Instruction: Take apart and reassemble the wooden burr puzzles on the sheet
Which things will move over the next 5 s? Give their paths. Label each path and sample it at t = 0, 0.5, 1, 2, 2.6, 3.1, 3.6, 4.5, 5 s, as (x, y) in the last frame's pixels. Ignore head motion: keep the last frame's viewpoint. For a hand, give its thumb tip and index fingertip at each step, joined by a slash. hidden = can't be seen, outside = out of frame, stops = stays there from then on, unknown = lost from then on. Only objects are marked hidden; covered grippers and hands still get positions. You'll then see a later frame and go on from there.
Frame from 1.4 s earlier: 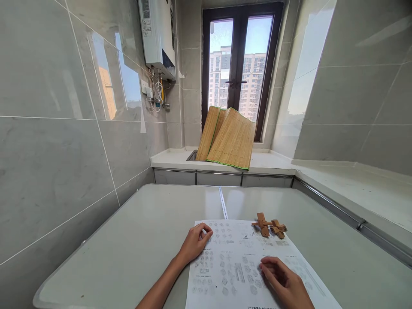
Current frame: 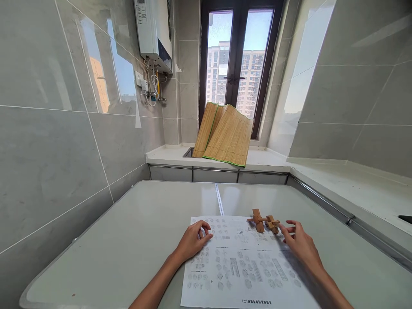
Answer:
light wooden burr puzzle: (272, 224) (275, 224) (211, 233) (212, 233) (208, 230) (210, 228) (209, 230) (205, 229) (202, 229)
left hand: (212, 234)/(210, 233) (214, 233)/(213, 235) (214, 247)/(219, 229) (219, 251)/(219, 238) (208, 239)/(203, 224) (210, 231)/(210, 229) (207, 242)/(207, 224) (210, 240)/(205, 220) (209, 237)/(204, 218)
right hand: (281, 224)/(284, 224) (280, 226)/(280, 226) (218, 238)/(215, 239) (220, 237)/(216, 230) (223, 233)/(222, 229) (220, 228)/(219, 225) (226, 234)/(228, 237) (217, 237)/(211, 231) (217, 237)/(212, 229)

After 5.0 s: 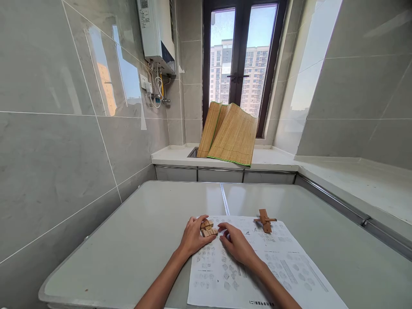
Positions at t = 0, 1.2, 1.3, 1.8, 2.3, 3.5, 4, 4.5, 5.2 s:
light wooden burr puzzle: (208, 228) (201, 220) stops
dark wooden puzzle piece with slot: (265, 221) (264, 216) (261, 214) (235, 227) (227, 227) (227, 232) stops
left hand: (215, 237)/(210, 217) (207, 222)/(201, 208) (206, 220)/(203, 210) (221, 231)/(235, 220) (232, 241)/(229, 217) (234, 249)/(229, 221) (234, 250)/(229, 220) (231, 246)/(230, 218) (232, 248)/(231, 219)
right hand: (223, 237)/(218, 229) (261, 215)/(263, 218) (259, 216)/(261, 220) (240, 231)/(248, 245) (236, 226)/(235, 236) (235, 231)/(231, 230) (236, 231)/(230, 230) (232, 236)/(233, 217) (234, 235)/(230, 222)

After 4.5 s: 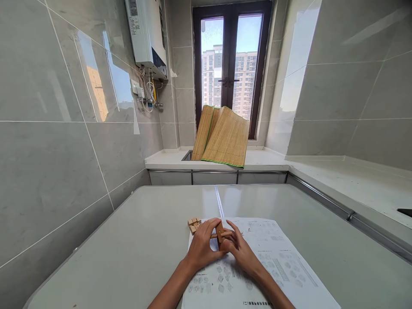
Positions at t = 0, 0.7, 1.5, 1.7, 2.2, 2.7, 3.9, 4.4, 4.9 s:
left hand: (225, 249)/(223, 222) (226, 251)/(224, 223) (230, 251)/(224, 224) (230, 254)/(224, 226) (229, 253)/(224, 225) (229, 252)/(222, 222) (229, 253)/(223, 223) stops
right hand: (225, 239)/(226, 220) (227, 238)/(223, 225) (230, 234)/(225, 233) (230, 235)/(225, 235) (230, 234)/(227, 233) (229, 233)/(225, 229) (229, 234)/(225, 234) (230, 234)/(227, 235) (230, 233)/(231, 237)

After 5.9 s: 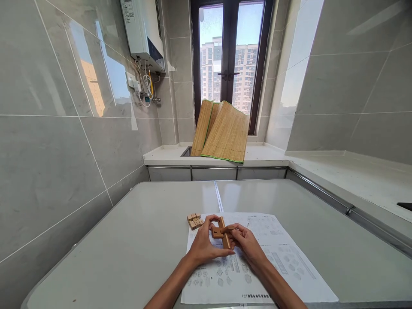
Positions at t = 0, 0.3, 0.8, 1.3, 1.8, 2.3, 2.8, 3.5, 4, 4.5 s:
dark wooden puzzle piece with slot: (224, 233) (222, 232) (222, 232) (222, 231) (223, 224) (223, 223) (223, 224) (227, 219) (235, 216) (228, 221)
dark notched wooden puzzle piece: hidden hidden hidden hidden hidden hidden hidden (228, 226) (212, 214) (211, 224)
dark notched wooden puzzle piece: hidden hidden hidden hidden hidden hidden hidden (222, 214) (232, 210) (224, 215)
left hand: (233, 255)/(220, 220) (229, 249)/(221, 218) (229, 251)/(220, 223) (229, 250)/(222, 221) (220, 225)/(220, 227) (224, 231)/(224, 225) (225, 235)/(224, 224) (223, 229)/(223, 229) (210, 219)/(209, 215) (210, 228)/(213, 223)
right hand: (231, 228)/(228, 232) (231, 229)/(230, 235) (229, 229)/(231, 235) (229, 230)/(225, 231) (230, 227)/(230, 234) (231, 226)/(230, 233) (231, 226)/(228, 233) (233, 224)/(233, 233) (239, 220)/(239, 224) (234, 223)/(233, 230)

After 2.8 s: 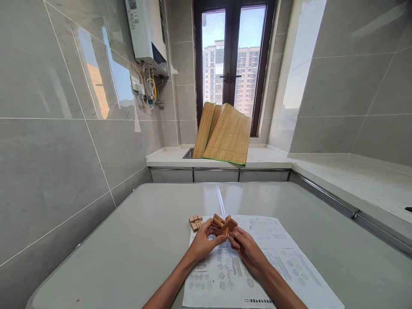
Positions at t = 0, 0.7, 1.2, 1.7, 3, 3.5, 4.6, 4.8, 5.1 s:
dark wooden puzzle piece with slot: (225, 226) (228, 221) (236, 218) (230, 223) (224, 230) (222, 232) (230, 232) stops
dark notched wooden puzzle piece: hidden (230, 228) (214, 216) (213, 226) hidden hidden hidden hidden hidden
dark notched wooden puzzle piece: hidden (223, 216) (234, 212) (226, 217) (221, 226) (218, 226) (222, 226) stops
left hand: (227, 237)/(225, 227) (224, 231)/(224, 231) (212, 221)/(210, 216) (212, 230)/(214, 225) (214, 220)/(217, 230) (214, 221)/(216, 232) (215, 219)/(216, 230) stops
right hand: (232, 229)/(230, 235) (235, 226)/(235, 235) (241, 222)/(241, 227) (236, 225)/(235, 232) (231, 229)/(231, 238) (230, 234)/(225, 227) (233, 229)/(230, 225) stops

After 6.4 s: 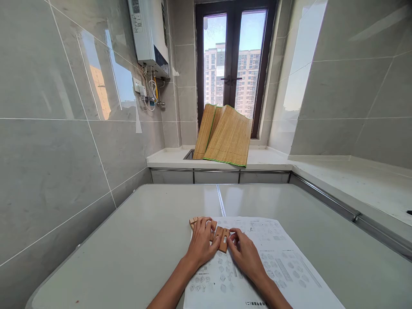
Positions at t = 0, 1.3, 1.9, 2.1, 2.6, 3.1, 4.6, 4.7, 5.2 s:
light wooden burr puzzle: (193, 222) (192, 226) (191, 227) (191, 227) (190, 228) (186, 231) (188, 230) (188, 230) (215, 250)
dark wooden puzzle piece with slot: (224, 240) (212, 233) stops
dark notched wooden puzzle piece: (218, 235) (205, 233) stops
left hand: (218, 235)/(217, 233) (200, 230)/(197, 216) (201, 233)/(198, 220) (201, 233)/(197, 219) (201, 235)/(197, 221) (190, 244)/(186, 222) (195, 241)/(191, 214) (195, 241)/(192, 215) (221, 271)/(219, 234)
right hand: (229, 238)/(228, 233) (246, 248)/(242, 245) (257, 258)/(254, 259) stops

